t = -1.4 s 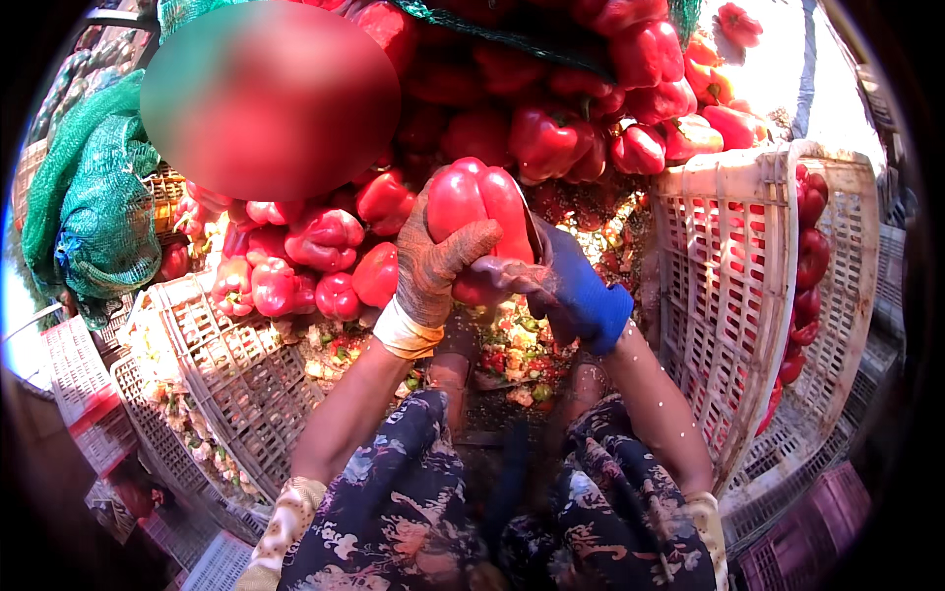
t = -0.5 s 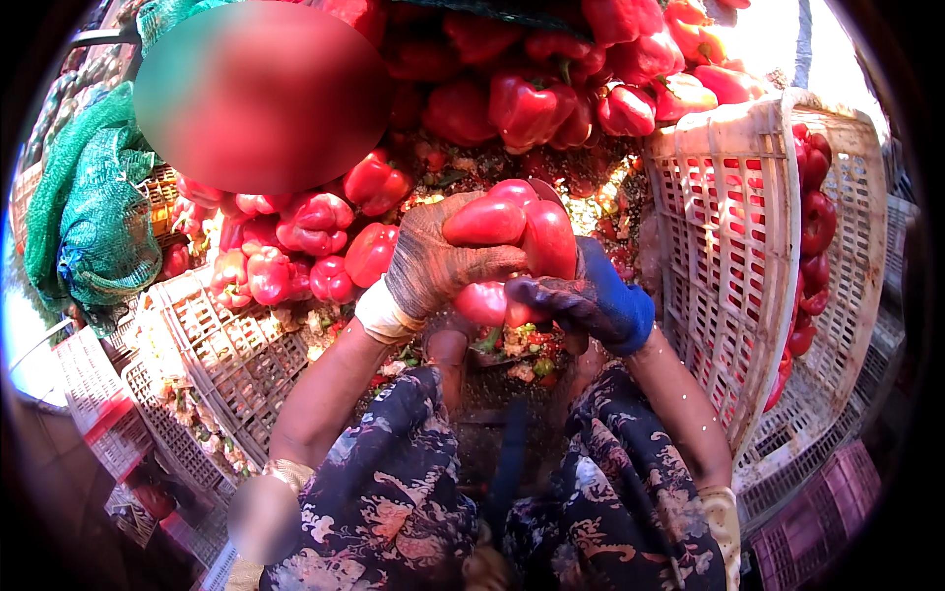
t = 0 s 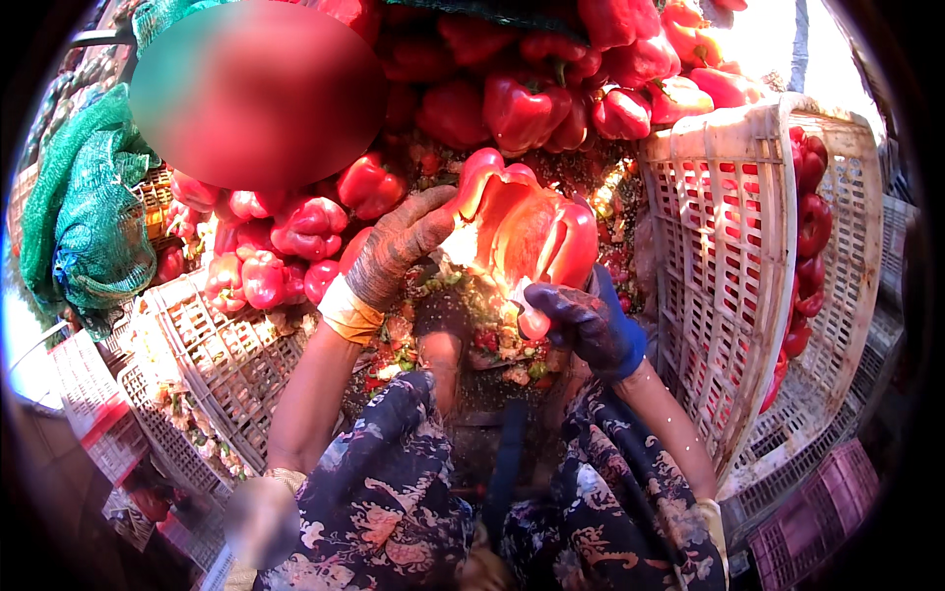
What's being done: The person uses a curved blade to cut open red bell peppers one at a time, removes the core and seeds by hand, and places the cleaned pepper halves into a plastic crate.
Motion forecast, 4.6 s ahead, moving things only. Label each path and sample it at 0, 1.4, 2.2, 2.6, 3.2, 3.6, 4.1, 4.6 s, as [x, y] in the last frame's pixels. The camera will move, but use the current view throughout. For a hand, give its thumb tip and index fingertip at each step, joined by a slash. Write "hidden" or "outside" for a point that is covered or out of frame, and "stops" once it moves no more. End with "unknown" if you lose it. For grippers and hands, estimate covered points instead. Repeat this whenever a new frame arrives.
curved knife: hidden [587, 278] hidden hidden hidden hidden [671, 289] [505, 278]
red bell pepper: [520, 233] [492, 324] hidden [793, 207] [784, 194] hidden hidden hidden
red bell pepper: [354, 248] [354, 248] [354, 248] [354, 248] [354, 248] [354, 248] [388, 260] [414, 259]
left hand: [453, 219]/[468, 186] [469, 325]/[476, 260] [359, 292]/[352, 260] [367, 317]/[357, 289] [305, 302]/[276, 272] [257, 329]/[217, 294] [400, 287]/[368, 231] [437, 296]/[393, 230]
right hand: [542, 299]/[523, 284] [524, 326]/[524, 271] unknown

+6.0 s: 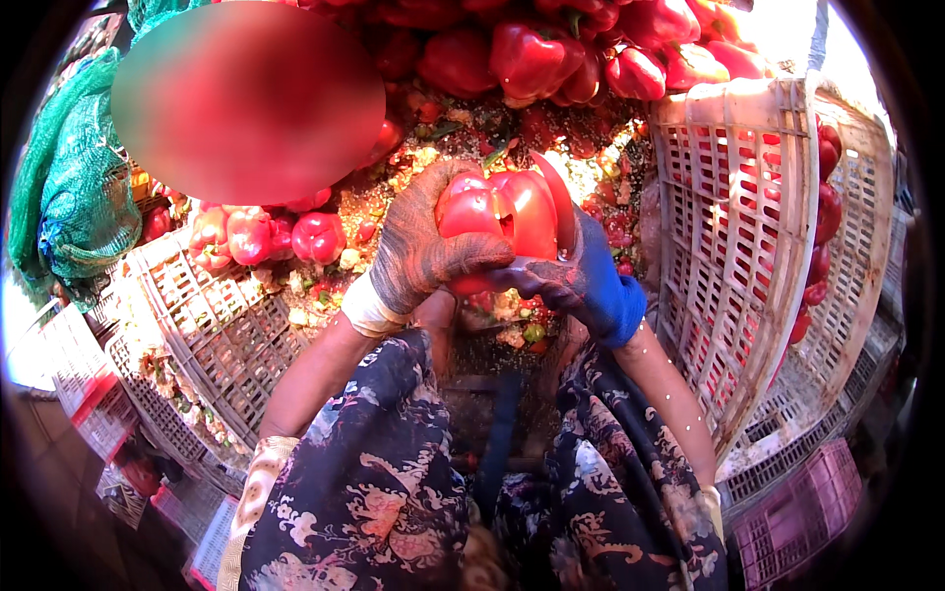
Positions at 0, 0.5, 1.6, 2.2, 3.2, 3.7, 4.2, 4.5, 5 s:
curved knife: [560, 204] [599, 203] hidden hidden [819, 209] [790, 156] [899, 313] [811, 357] [651, 237]
red bell pepper: [498, 222] [511, 225] [536, 207] [559, 215] [821, 168] [797, 140] hidden hidden hidden
red bell pepper: [306, 199] [306, 199] [306, 199] [306, 199] [306, 199] [306, 199] [306, 199] [306, 199] [315, 169]
left hand: [506, 251]/[477, 177] [493, 222]/[491, 180] [535, 237]/[556, 224] [545, 301]/[558, 244] [483, 283]/[470, 239] [485, 277]/[473, 251] [158, 339]/[119, 327] [276, 233]/[268, 169] [319, 186]/[319, 145]
right hand: [505, 269]/[515, 179] [538, 257]/[518, 276] [511, 292]/[583, 187] [539, 316]/[593, 210] [790, 200]/[829, 170] [769, 161]/[787, 139] [858, 284]/[876, 248] [758, 325]/[811, 271] [591, 251]/[581, 208]

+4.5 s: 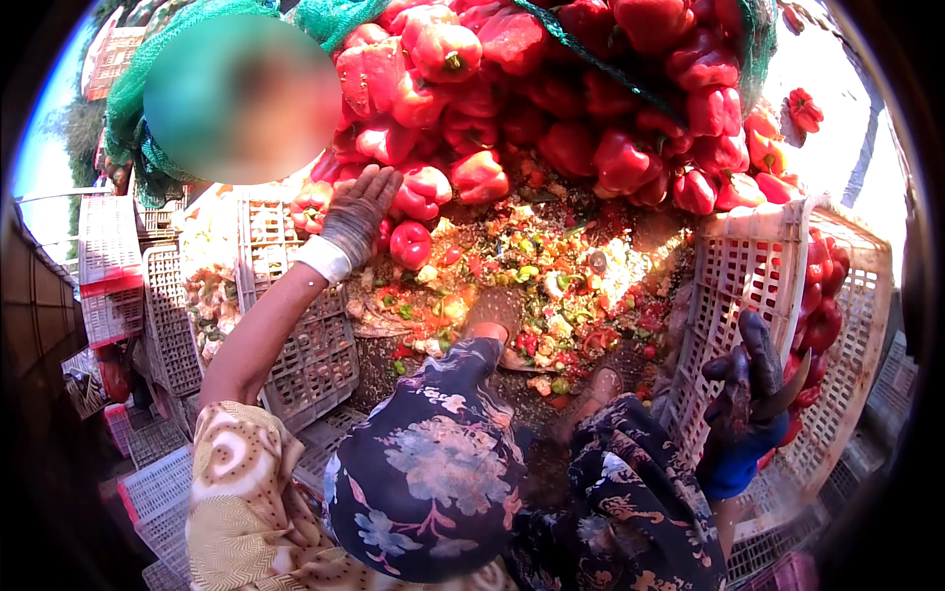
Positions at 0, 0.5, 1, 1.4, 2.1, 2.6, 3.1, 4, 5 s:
curved knife: [784, 393] [676, 299] [559, 263] [561, 266] [596, 261] [605, 255] [617, 274] [637, 308] [680, 300]
red bell pepper: [422, 192] [433, 190] [525, 226] [541, 229] [557, 267] [560, 293] [600, 263] [583, 273] [616, 276]
left hand: [374, 228]/[393, 173] [425, 205]/[436, 173] [524, 276]/[517, 193] [548, 268]/[523, 197] [565, 300]/[546, 230] [542, 280]/[565, 253] [531, 268]/[546, 274] [584, 296]/[595, 281] [368, 260]/[363, 178]
right hand: [744, 367]/[786, 330] [634, 302]/[633, 271] [539, 287]/[533, 290] [542, 294]/[537, 303] [557, 314]/[577, 239] [595, 331]/[585, 281] [593, 308]/[605, 285] [563, 335]/[603, 276] [626, 330]/[624, 316]

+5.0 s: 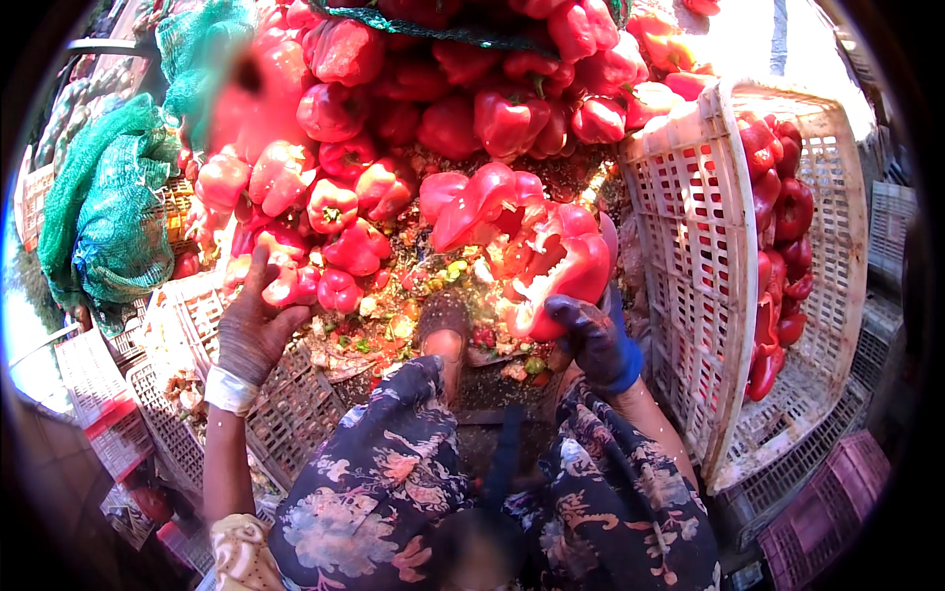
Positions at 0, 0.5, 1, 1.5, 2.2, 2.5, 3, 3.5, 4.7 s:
curved knife: [610, 244] [602, 244] [660, 264] [886, 384] [791, 231] [808, 175] [792, 178] [689, 246] [547, 213]
red bell pepper: [529, 244] [524, 265] [545, 253] [849, 304] [795, 207] [782, 205] [768, 213] hidden hidden
red bell pepper: [509, 121] [509, 121] [509, 121] [509, 121] [509, 121] [509, 121] [509, 121] [512, 121] [498, 209]
left hand: [289, 319]/[250, 247] [491, 243]/[479, 195] [476, 217]/[475, 145] [538, 225]/[546, 129] [462, 284]/[471, 246] [449, 301]/[455, 262] [470, 179]/[434, 127] [529, 145]/[486, 108] [509, 232]/[473, 171]
right hand: [555, 302]/[554, 283] [554, 314]/[552, 260] [600, 372]/[599, 262] [827, 395]/[869, 317] [781, 251]/[804, 213] [798, 179]/[815, 161] [787, 189]/[809, 167] [655, 259]/[632, 240] [503, 260]/[547, 175]

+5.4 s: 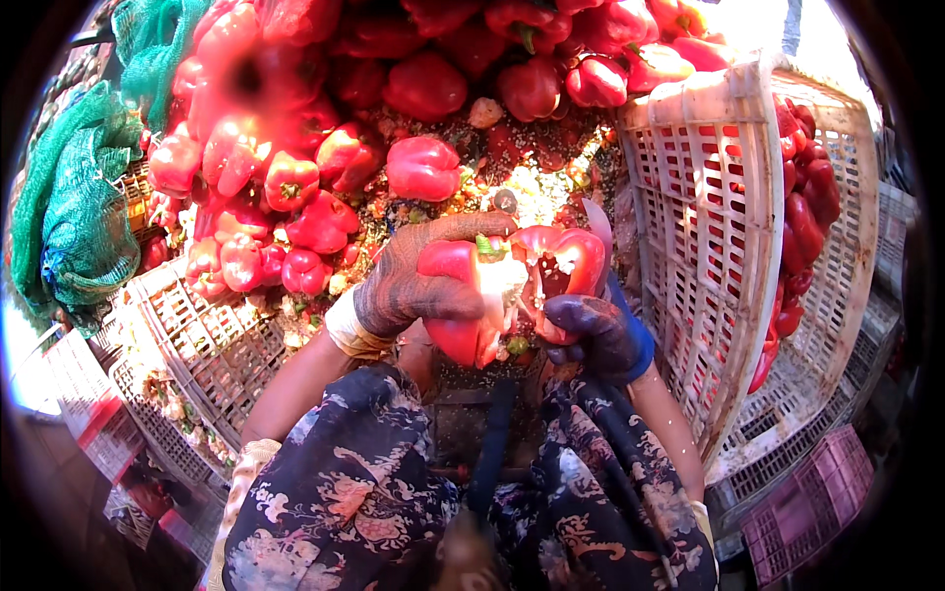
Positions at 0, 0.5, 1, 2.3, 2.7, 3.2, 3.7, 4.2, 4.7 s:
curved knife: [600, 236] [552, 226] [556, 229] [561, 266] [572, 275] [792, 322] [800, 124] [874, 226] [895, 239]
red bell pepper: [509, 284] [507, 253] [468, 215] [510, 254] [546, 306] [731, 358] [815, 137] [627, 178] [845, 189]
left hand: [471, 306]/[500, 222] [476, 287]/[479, 224] [484, 233]/[479, 209] [180, 337]/[153, 301] [480, 288]/[524, 207] [324, 137]/[321, 117] [428, 202]/[423, 191] [604, 190]/[588, 168] [676, 302]/[689, 206]
right hand: [558, 307]/[536, 281] [504, 274]/[515, 274] [510, 266]/[511, 218] [512, 290]/[522, 268] [537, 331]/[546, 271] [724, 361]/[741, 283] [799, 152]/[809, 123] [834, 212]/[842, 164] [853, 212]/[868, 193]

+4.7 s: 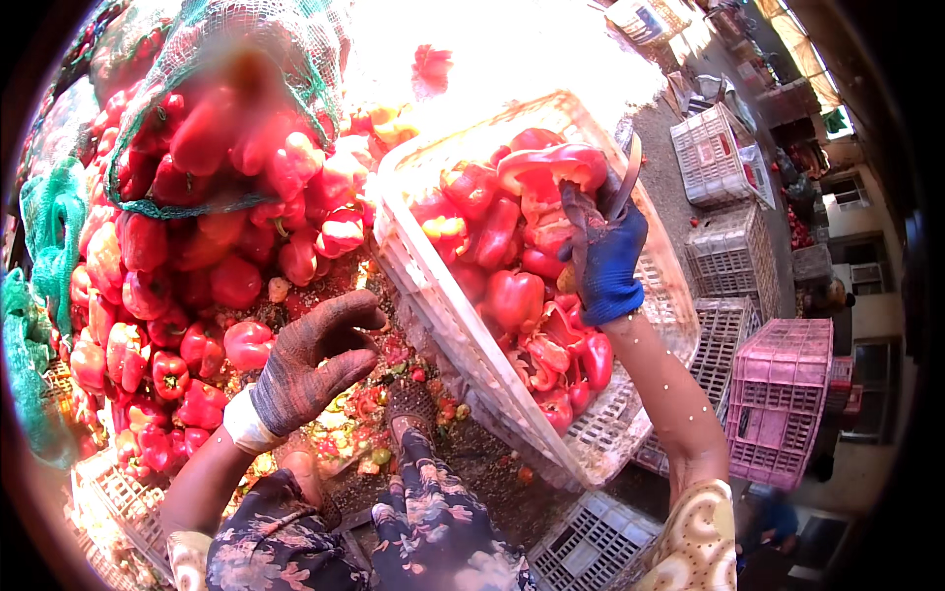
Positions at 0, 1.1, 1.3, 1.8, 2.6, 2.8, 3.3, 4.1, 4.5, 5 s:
curved knife: [628, 174] [557, 164] [479, 234] [326, 360] [305, 345] [313, 342] [346, 333] [322, 355] [359, 345] [637, 343]
red bell pepper: [250, 344] [250, 344] [256, 345] [272, 353] [245, 362] [248, 369] [258, 366] [273, 385] [296, 404] [498, 330]
left hand: [377, 365]/[376, 301] [280, 372]/[252, 309] [282, 365]/[258, 307] [319, 382]/[270, 325] [273, 362]/[265, 339] [285, 374]/[279, 350] [238, 358]/[274, 339] [304, 379]/[287, 354] [314, 407]/[308, 372] [229, 391]/[218, 364]
right hand: [559, 198]/[580, 168] [556, 175]/[548, 141] [444, 260]/[430, 231] [318, 381]/[318, 384] [282, 395]/[297, 328] [284, 405]/[291, 353] [323, 377]/[322, 381] [311, 405]/[311, 329] [332, 401]/[334, 363] [527, 348]/[543, 311]

